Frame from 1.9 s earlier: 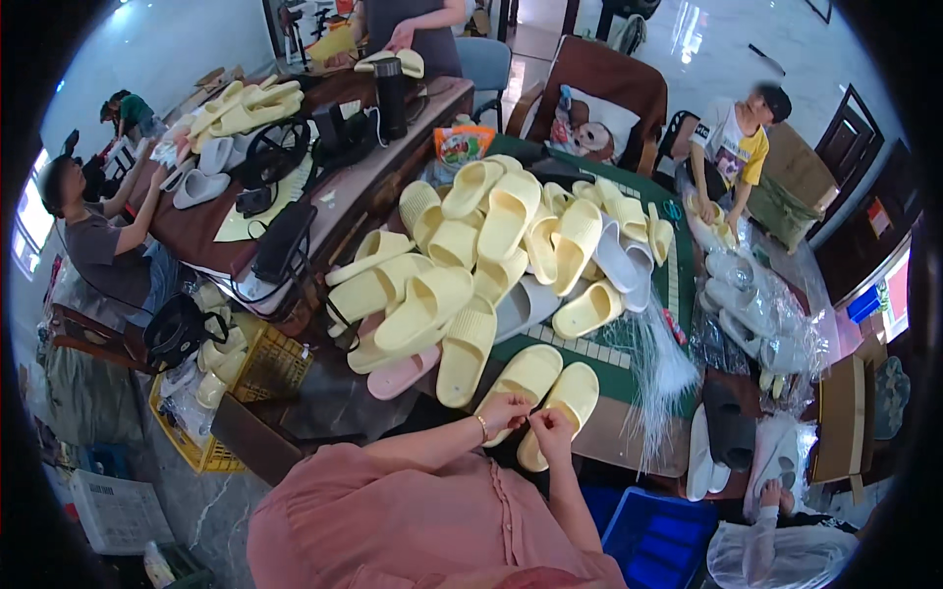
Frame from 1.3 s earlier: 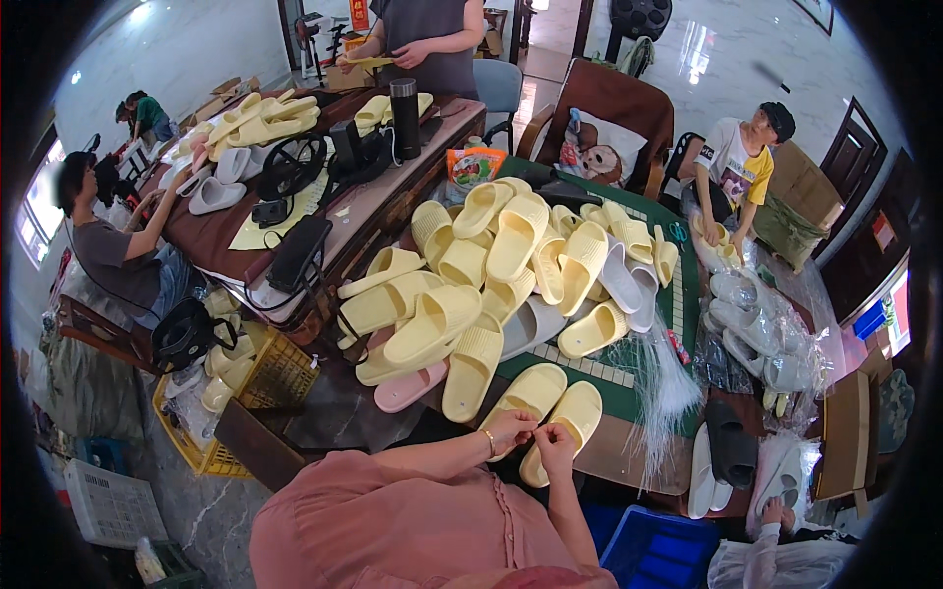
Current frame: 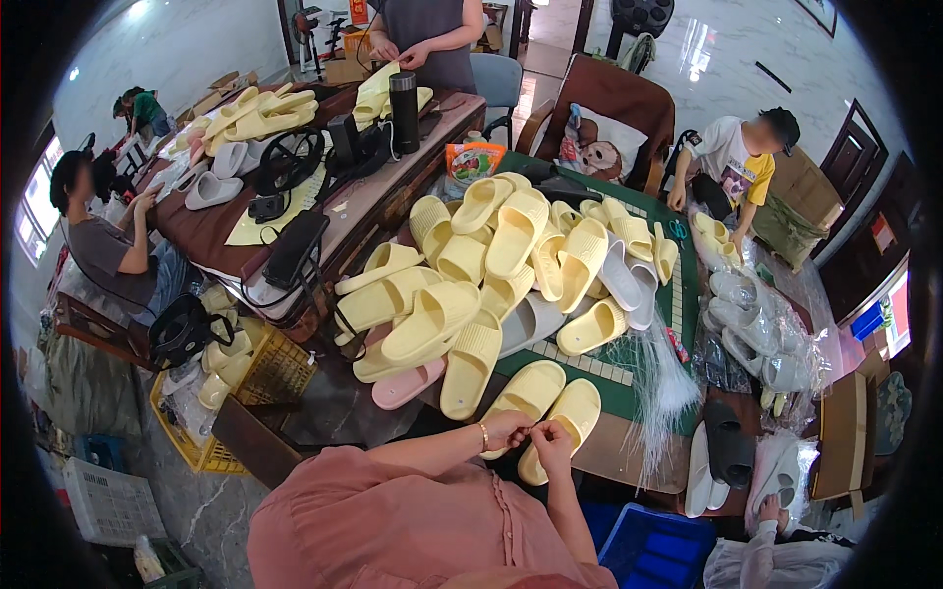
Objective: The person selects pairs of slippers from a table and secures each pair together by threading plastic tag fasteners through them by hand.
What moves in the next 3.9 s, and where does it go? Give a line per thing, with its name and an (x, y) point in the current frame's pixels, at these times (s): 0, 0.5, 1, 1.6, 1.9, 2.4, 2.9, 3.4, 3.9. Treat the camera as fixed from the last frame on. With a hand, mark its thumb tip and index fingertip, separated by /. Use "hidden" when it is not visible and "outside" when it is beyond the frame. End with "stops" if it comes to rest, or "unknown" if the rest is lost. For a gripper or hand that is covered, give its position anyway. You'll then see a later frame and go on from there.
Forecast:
pair of yellow slippers: (542, 418) (540, 417) (541, 414) (538, 417) (539, 417) (537, 418) (544, 416) (547, 415) (531, 351)
left hand: (534, 421)/(530, 426) (534, 420)/(531, 424) (526, 415)/(522, 418) (523, 415)/(521, 419) (527, 417)/(524, 423) (523, 424)/(518, 430) (528, 415)/(524, 428) (557, 424)/(541, 418) (536, 345)/(524, 344)
right hand: (535, 428)/(536, 430) (535, 429)/(537, 430) (532, 424)/(534, 425) (529, 423)/(532, 424) (533, 421)/(535, 422) (532, 425)/(535, 425) (559, 418)/(566, 405) (583, 447)/(583, 441) (592, 444)/(587, 443)

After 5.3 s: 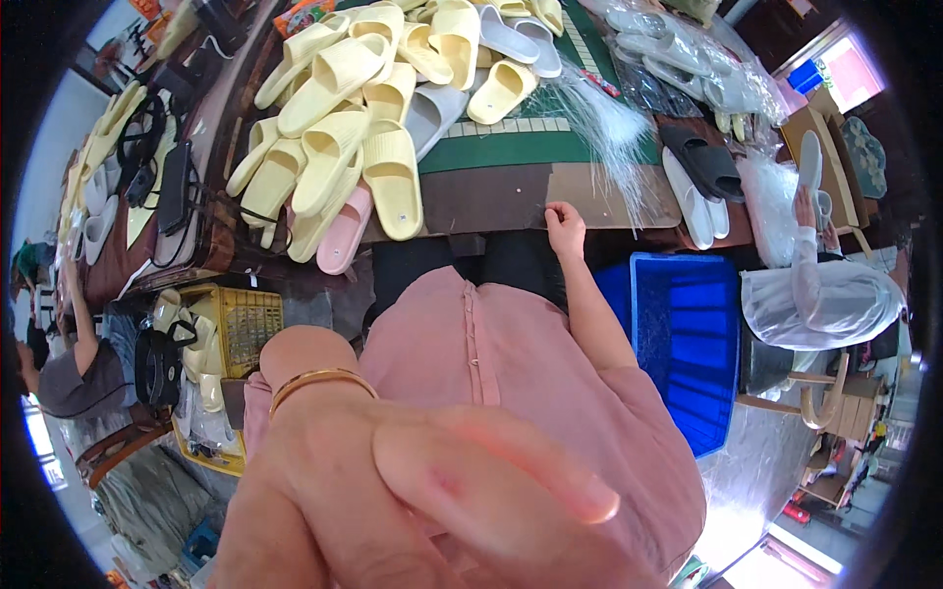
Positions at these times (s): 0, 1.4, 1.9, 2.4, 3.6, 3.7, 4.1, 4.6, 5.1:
black slipper: (690, 159) (691, 162) (525, 163) (427, 169) (478, 209) stops
black slipper: (716, 168) (720, 178) (588, 179) (572, 208) (528, 226) stops
right hand: (552, 210)/(551, 205) (729, 200)/(724, 202) (639, 201)/(628, 194) (633, 209)/(630, 199) (587, 160)/(593, 160) (588, 160)/(593, 161) (565, 183)/(567, 185) (621, 131)/(623, 133) (604, 126)/(606, 127)

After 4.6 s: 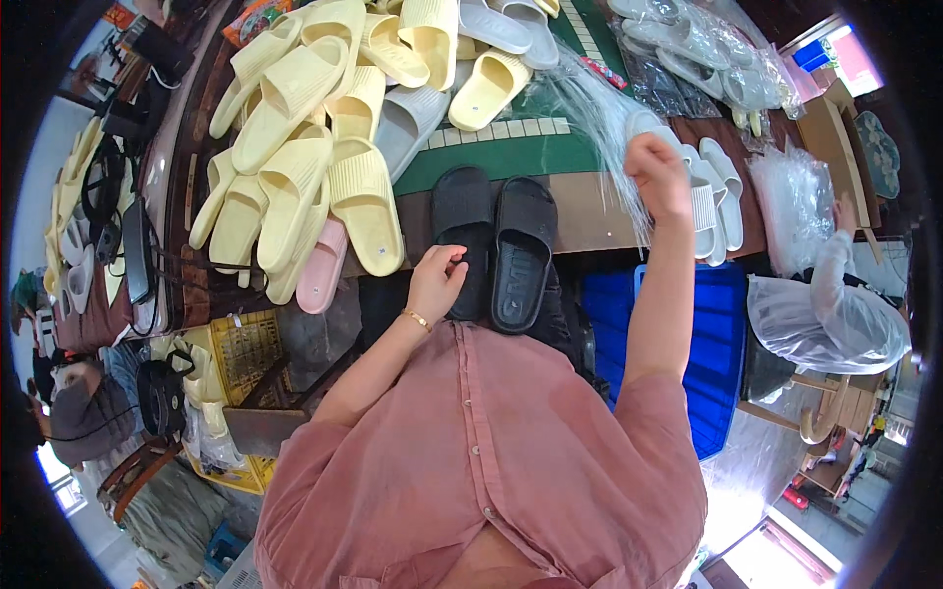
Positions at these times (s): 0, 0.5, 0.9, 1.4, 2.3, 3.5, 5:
clear plastic tag fastener: (622, 159) (606, 150) (530, 153) (503, 163) (495, 162) (524, 167) (498, 193)
left hand: (462, 265)/(463, 250) (467, 270)/(467, 258) (473, 258)/(468, 238) (478, 253)/(464, 227) (482, 230)/(481, 243) (492, 253)/(493, 259) (498, 216)/(503, 226)
right hand: (633, 151)/(635, 154) (612, 143)/(615, 144) (548, 120)/(544, 126) (517, 144)/(518, 147) (511, 139)/(510, 136) (567, 153)/(564, 151) (512, 172)/(508, 164)

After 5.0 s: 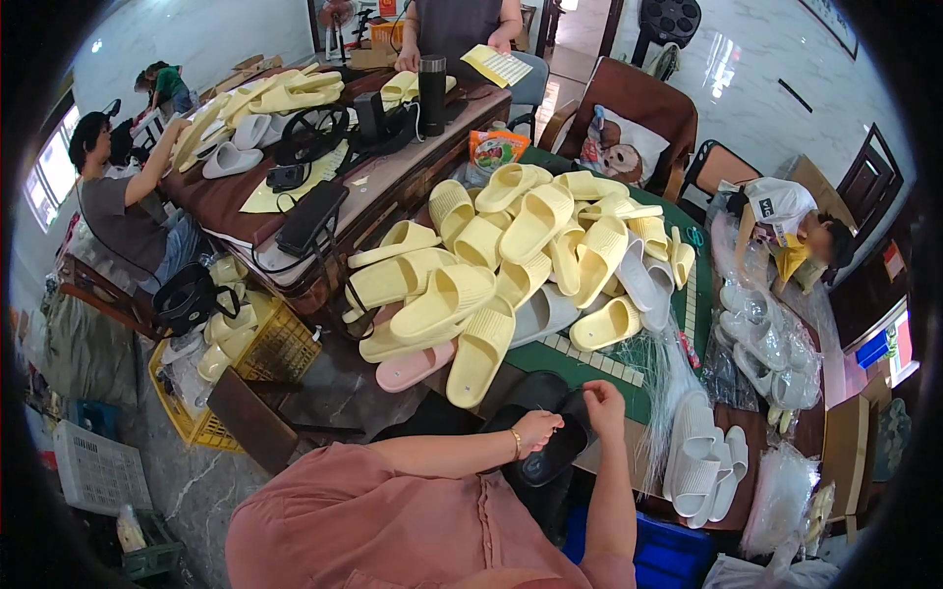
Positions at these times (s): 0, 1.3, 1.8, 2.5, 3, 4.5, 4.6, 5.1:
clear plastic tag fastener: (570, 402) (541, 429) (546, 433) (545, 428) (538, 430) stops
left hand: (561, 417)/(559, 426) (533, 422)/(534, 429) (544, 431)/(539, 441) (541, 433)/(541, 438) (532, 425)/(533, 424) stops
right hand: (588, 393)/(589, 386) (549, 434)/(549, 432) (549, 433)/(549, 432) (551, 429)/(550, 426) (551, 430)/(551, 431) (544, 443)/(547, 441) stops

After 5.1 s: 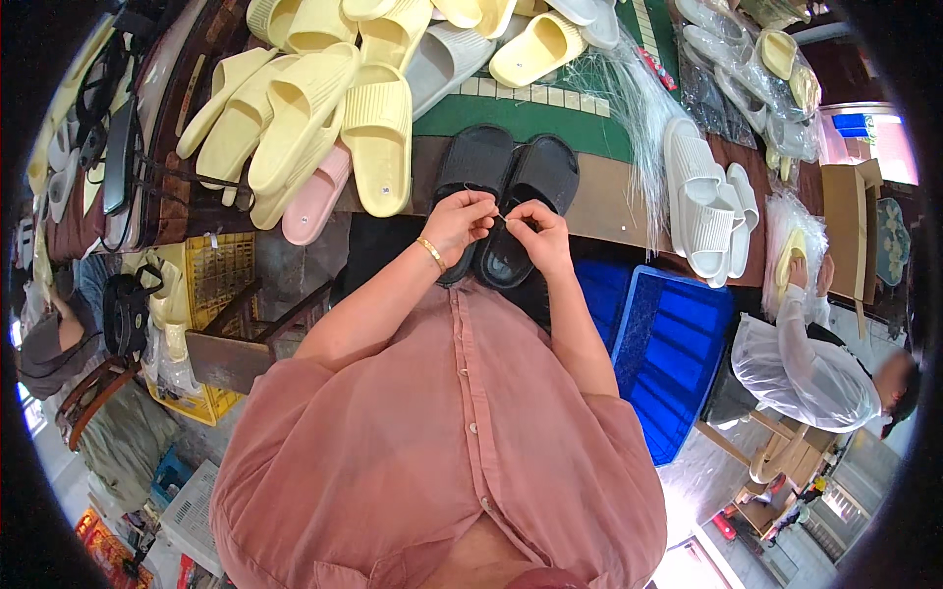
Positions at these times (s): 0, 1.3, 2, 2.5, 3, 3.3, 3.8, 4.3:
left hand: (490, 201)/(490, 200) (491, 206)/(492, 203) (495, 214)/(495, 209) (499, 206)/(498, 218) (511, 211)/(510, 226) (508, 205)/(508, 220) (503, 206)/(500, 222) (496, 213)/(494, 224)

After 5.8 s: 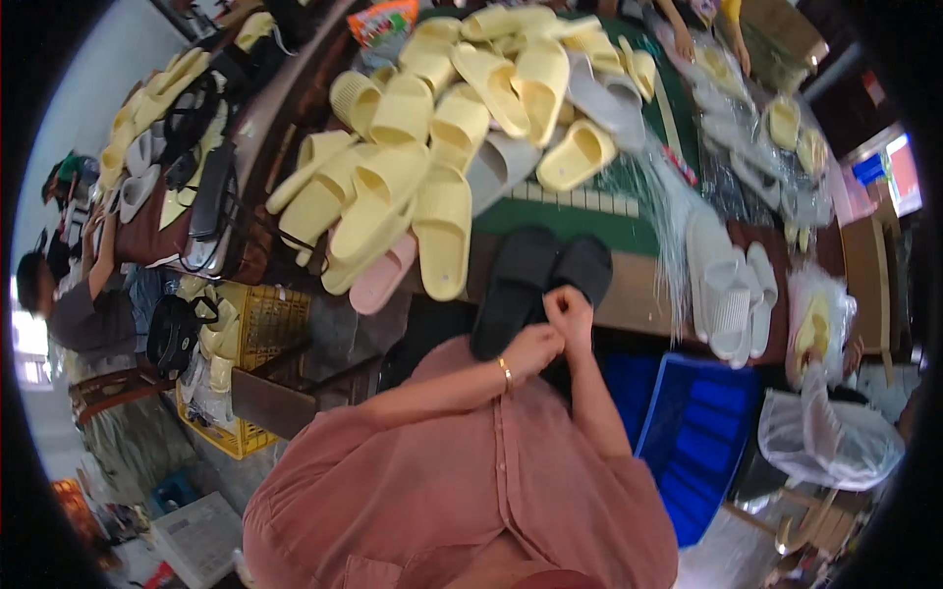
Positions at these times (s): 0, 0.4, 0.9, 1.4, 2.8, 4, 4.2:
black slipper: (513, 290) (519, 283) (510, 240) (385, 61) (375, 72) stops
black slipper: (572, 294) (573, 301) (565, 284) (419, 68) stops
light grey slipper: (710, 261) (710, 261) (710, 261) (710, 261) (518, 264) (513, 284) (513, 284)
light grey slipper: (729, 312) (729, 312) (729, 312) (729, 312) (594, 294) (553, 297) (573, 331)
left hand: (563, 342)/(557, 351) (542, 310)/(521, 294) (551, 264)/(529, 264) (430, 151)/(423, 127) (469, 267)/(479, 270) (540, 323)/(526, 294) (555, 335)/(547, 310)
right hand: (550, 297)/(555, 300) (585, 319)/(586, 309) (617, 326)/(617, 320) (676, 330)/(687, 328) (634, 320)/(632, 314) (631, 264)/(642, 263) (638, 268)/(648, 269)

